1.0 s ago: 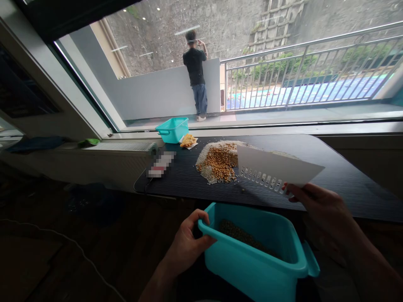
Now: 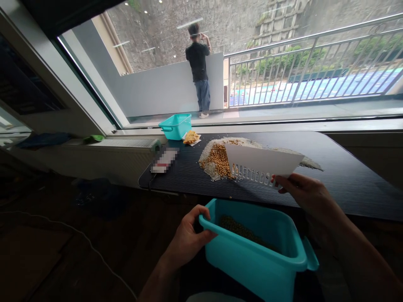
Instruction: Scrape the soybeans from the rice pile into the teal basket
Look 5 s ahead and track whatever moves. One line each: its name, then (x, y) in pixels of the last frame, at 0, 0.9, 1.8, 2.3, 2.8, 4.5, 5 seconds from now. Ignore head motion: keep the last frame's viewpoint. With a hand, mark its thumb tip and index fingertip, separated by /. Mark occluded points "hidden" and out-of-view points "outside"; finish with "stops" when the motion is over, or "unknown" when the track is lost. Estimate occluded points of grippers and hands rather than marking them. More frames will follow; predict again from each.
teal plastic basket with dark beans: (254, 243) (250, 242) (249, 241) (239, 238) (241, 238) (261, 245) (287, 254)
white slotted plastic scraper: (261, 165) (261, 165) (262, 173) (241, 178) (274, 166) (304, 165) (301, 165)
left hand: (219, 228)/(207, 223) (215, 228)/(204, 222) (214, 226)/(203, 221) (207, 225)/(197, 220) (210, 226)/(199, 222) (224, 230)/(212, 225) (242, 234)/(228, 227)
right hand: (273, 176)/(275, 184) (271, 178)/(274, 184) (273, 183)/(275, 190) (253, 190)/(254, 195) (279, 179)/(279, 184) (311, 179)/(310, 184) unknown

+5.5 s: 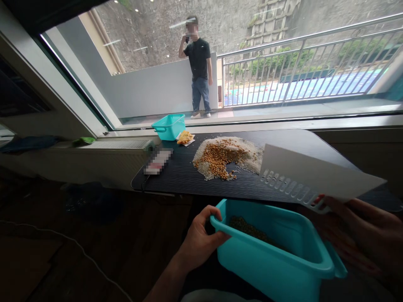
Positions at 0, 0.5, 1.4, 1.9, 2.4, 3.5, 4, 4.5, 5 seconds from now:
teal plastic basket with dark beans: (274, 247) (267, 245) (264, 246) (261, 246) (262, 245) (265, 245) (268, 248) (274, 252) (273, 251)
white slotted plastic scraper: (287, 163) (284, 164) (302, 162) (302, 154) (300, 141) (283, 162) (298, 173) (325, 186) (301, 175)

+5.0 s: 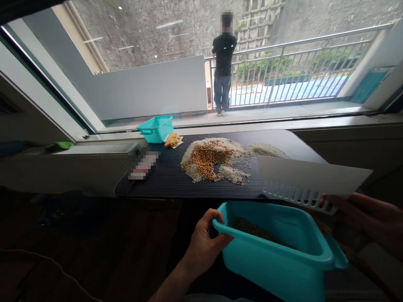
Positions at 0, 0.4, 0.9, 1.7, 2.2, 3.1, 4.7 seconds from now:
teal plastic basket with dark beans: (275, 247) (269, 245) (269, 245) (268, 245) (267, 245) (265, 243) (261, 243)
white slotted plastic scraper: (294, 171) (277, 164) (279, 169) (273, 171) (267, 177) (271, 169) (294, 155)
left hand: (234, 231)/(220, 227) (229, 233)/(218, 228) (229, 231)/(217, 227) (228, 231)/(216, 228) (228, 230)/(216, 227) (227, 230)/(216, 227) (224, 230)/(213, 227)

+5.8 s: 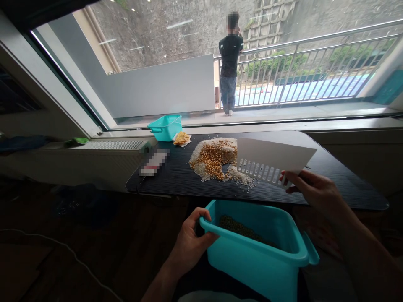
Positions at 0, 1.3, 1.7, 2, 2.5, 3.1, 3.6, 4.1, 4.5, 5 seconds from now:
teal plastic basket with dark beans: (255, 245) (252, 244) (243, 242) (235, 239) stops
white slotted plastic scraper: (272, 162) (257, 166) (252, 170) (246, 179) (253, 160) (253, 164) (253, 166) (249, 166) (261, 166) (256, 169)
left hand: (219, 229)/(209, 226) (216, 229)/(205, 225) (209, 229)/(200, 225) (203, 228)/(194, 223) stops
right hand: (283, 171)/(280, 176) (272, 176)/(270, 181) (270, 180)/(269, 186) (265, 187)/(264, 193) (264, 167)/(264, 174) (264, 172)/(264, 179) (266, 174)/(266, 180) (263, 173)/(262, 179) (272, 176)/(270, 179) (271, 177)/(269, 183)

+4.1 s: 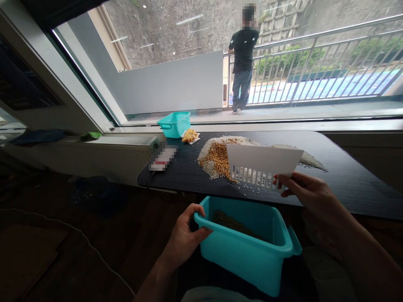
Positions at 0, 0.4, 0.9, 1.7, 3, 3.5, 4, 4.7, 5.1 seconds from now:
teal plastic basket with dark beans: (244, 238) (245, 239) (244, 239) (244, 238) (244, 239) (226, 232) (245, 238) stops
white slotted plastic scraper: (261, 165) (274, 166) (269, 169) (259, 167) (268, 181) (234, 175) (277, 183) (270, 168) (268, 171)
left hand: (212, 225)/(203, 220) (213, 224)/(203, 220) (213, 224)/(203, 221) (212, 224)/(203, 219) (212, 225)/(203, 219) (197, 220)/(189, 217) (213, 224)/(203, 219) stops
right hand: (278, 174)/(275, 180) (287, 177)/(284, 181) (286, 178)/(281, 184) (277, 175)/(272, 180) (288, 192)/(284, 198) (253, 185)/(251, 190) (296, 198)/(290, 202) (278, 180)/(281, 186) (281, 182)/(277, 187)

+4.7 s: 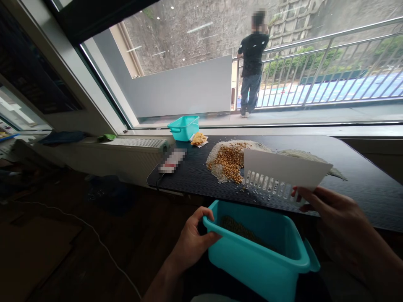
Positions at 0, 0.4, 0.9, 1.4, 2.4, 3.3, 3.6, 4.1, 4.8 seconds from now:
teal plastic basket with dark beans: (257, 246) (257, 246) (257, 247) (256, 247) (256, 248) (255, 246) (255, 246) (251, 245) (244, 243)
white slotted plastic scraper: (282, 174) (280, 178) (277, 182) (277, 187) (294, 176) (267, 170) (266, 173) (266, 176) (261, 179)
left hand: (222, 231)/(211, 224) (222, 230)/(211, 224) (222, 231)/(211, 224) (221, 231)/(211, 225) (222, 231)/(212, 225) (221, 230)/(211, 225) (221, 231)/(211, 224) (219, 229)/(208, 223) (212, 227)/(204, 221)
right hand: (291, 188)/(294, 194) (295, 190)/(290, 195) (295, 196)/(291, 200) (298, 200)/(291, 204) (302, 190)/(299, 196) (282, 183)/(277, 188) (283, 189)/(278, 193) (283, 190)/(277, 195) (281, 193)/(276, 198)

